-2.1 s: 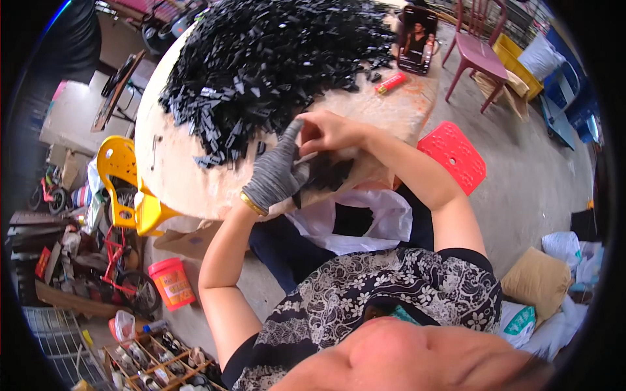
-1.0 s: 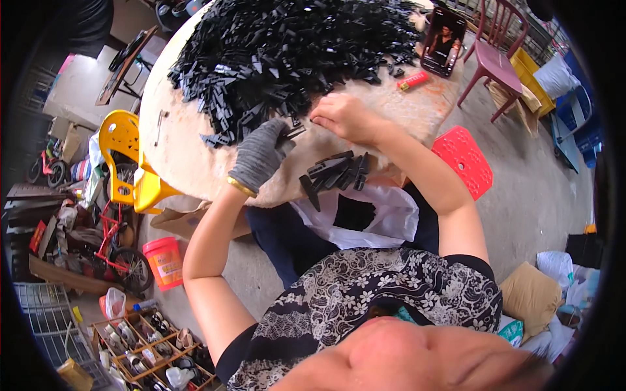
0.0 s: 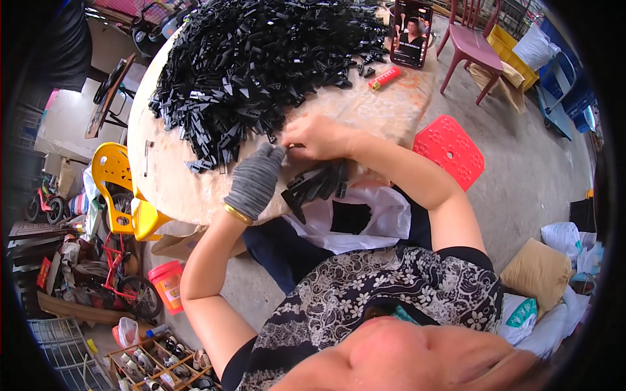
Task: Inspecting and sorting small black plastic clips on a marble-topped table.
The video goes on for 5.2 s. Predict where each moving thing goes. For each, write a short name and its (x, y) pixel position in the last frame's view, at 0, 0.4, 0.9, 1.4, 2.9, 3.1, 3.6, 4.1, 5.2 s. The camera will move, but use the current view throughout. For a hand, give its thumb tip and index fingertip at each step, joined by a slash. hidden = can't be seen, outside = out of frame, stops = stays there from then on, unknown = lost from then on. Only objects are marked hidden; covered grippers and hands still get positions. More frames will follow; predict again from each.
black plastic clip: (281, 150) (276, 158) (271, 154) (283, 154) (301, 158) (290, 173) (298, 177) stops
black plastic clip: hidden hidden hidden hidden hidden hidden (237, 136) (254, 160) (270, 160)
left hand: (273, 165)/(279, 150) (279, 163)/(276, 144) (268, 162)/(270, 152) (279, 163)/(279, 151) (308, 171)/(301, 131) (278, 161)/(262, 135) (238, 137)/(231, 131) (252, 172)/(249, 157) (264, 168)/(261, 161)
right hand: (293, 154)/(286, 147) (292, 159)/(288, 152) (306, 148)/(299, 142) (302, 147)/(294, 142) (304, 159)/(298, 153) (306, 164)/(303, 159) (275, 141)/(277, 139) (284, 150)/(278, 148) (285, 155)/(277, 153)

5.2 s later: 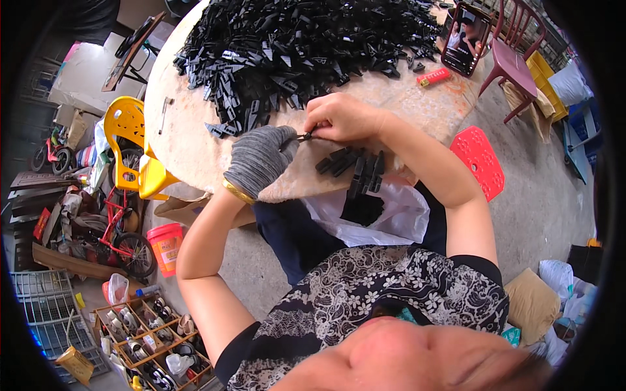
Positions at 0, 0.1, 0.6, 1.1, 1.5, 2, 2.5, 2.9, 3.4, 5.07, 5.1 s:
black plastic clip: (300, 138) (299, 138) (308, 129) (308, 130) (308, 128) (313, 137) (324, 159) stops
black plastic clip: hidden hidden hidden hidden hidden hidden (255, 126) (261, 124) (270, 120) (299, 136) (299, 136)
left hand: (291, 145)/(289, 137) (292, 142)/(289, 136) (304, 137)/(298, 123) (303, 135)/(296, 125) (302, 135)/(297, 123) (318, 148)/(308, 108) (237, 125)/(255, 108) (248, 119)/(257, 107) (265, 127)/(268, 114) (293, 144)/(290, 135) (293, 144)/(290, 135)
right hand: (316, 134)/(308, 131) (314, 136)/(307, 131) (315, 132)/(311, 124) (316, 132)/(314, 124) (319, 132)/(314, 125) (319, 139)/(315, 131) (313, 103)/(309, 97) (325, 104)/(322, 93) (321, 124)/(316, 118) (316, 135)/(310, 128) (315, 135)/(310, 129)

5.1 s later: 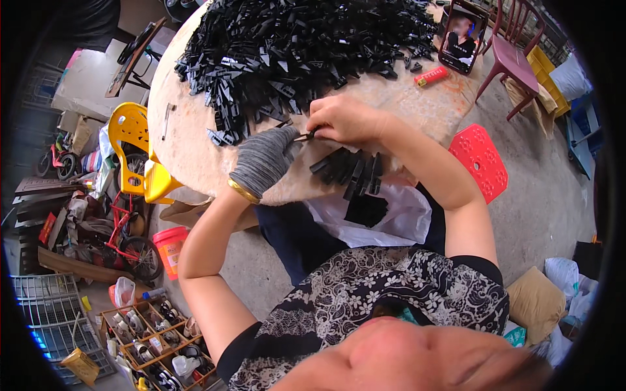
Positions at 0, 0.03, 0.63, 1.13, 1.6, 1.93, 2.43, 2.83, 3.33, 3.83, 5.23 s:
black plastic clip: (301, 138) (301, 138) (313, 134) (311, 134) (313, 141) (327, 155) (320, 157) stops
black plastic clip: hidden hidden hidden hidden (275, 129) (275, 129) (288, 130) (300, 134) (303, 130) (302, 130) (315, 122)
left hand: (295, 146)/(293, 137) (295, 146)/(292, 137) (309, 141)/(301, 130) (306, 139)/(299, 129) (314, 139)/(310, 107) (336, 173)/(331, 125) (285, 140)/(280, 127) (300, 142)/(294, 132) (300, 139)/(297, 128) (298, 136)/(295, 126) (309, 128)/(305, 117)
right hand: (318, 137)/(312, 130) (317, 137)/(312, 131) (320, 139)/(317, 129) (320, 136)/(317, 129) (321, 137)/(312, 131) (331, 154)/(323, 145) (319, 116)/(314, 107) (314, 117)/(311, 112) (320, 125)/(321, 121) (319, 127)/(323, 124) (325, 127)/(316, 118)

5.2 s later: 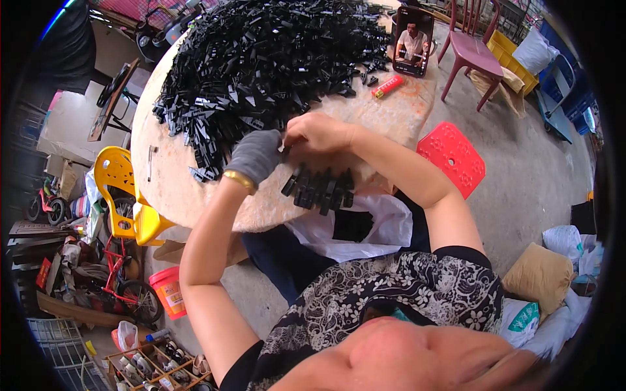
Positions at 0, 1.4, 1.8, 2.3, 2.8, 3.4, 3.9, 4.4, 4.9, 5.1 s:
black plastic clip: (284, 150) (286, 174) (286, 174) (286, 174) (286, 174) (286, 174) (286, 174) (286, 174) hidden hidden
black plastic clip: hidden (277, 159) (279, 159) (281, 153) (280, 157) (284, 155) (285, 152) (281, 152) (292, 163) (290, 169)
left hand: (282, 156)/(276, 146) (269, 169)/(264, 158) (273, 165)/(269, 149) (266, 167)/(270, 150) (269, 169)/(267, 159) (283, 156)/(275, 149) (284, 156)/(276, 147) (280, 154)/(275, 142) (295, 171)/(289, 137) (267, 134)/(261, 121)
right hand: (295, 153)/(286, 146) (303, 121)/(304, 110) (291, 158)/(283, 152) (291, 158)/(284, 150) (294, 154)/(289, 148) (291, 155)/(286, 148) (293, 151)/(292, 145) (290, 153)/(288, 147) (294, 161)/(285, 153) (297, 163)/(294, 154)

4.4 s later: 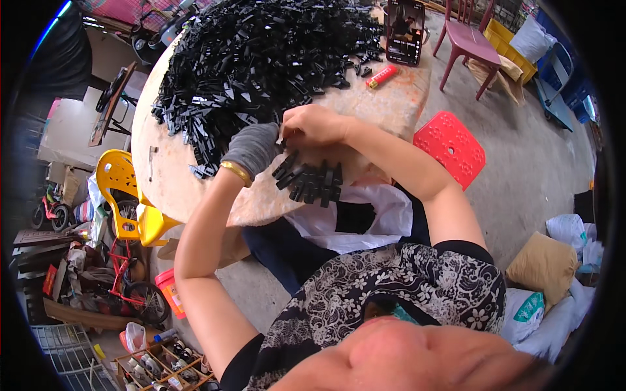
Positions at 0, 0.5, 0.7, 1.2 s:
black plastic clip: (281, 146) (292, 156) (290, 162) (302, 158)
left hand: (279, 148)/(275, 136) (295, 164)/(288, 130) (266, 128)/(260, 116) (254, 126)/(245, 122)
right hand: (290, 146)/(287, 140) (293, 153)/(284, 146) (296, 156)/(293, 147) (299, 112)/(296, 108)

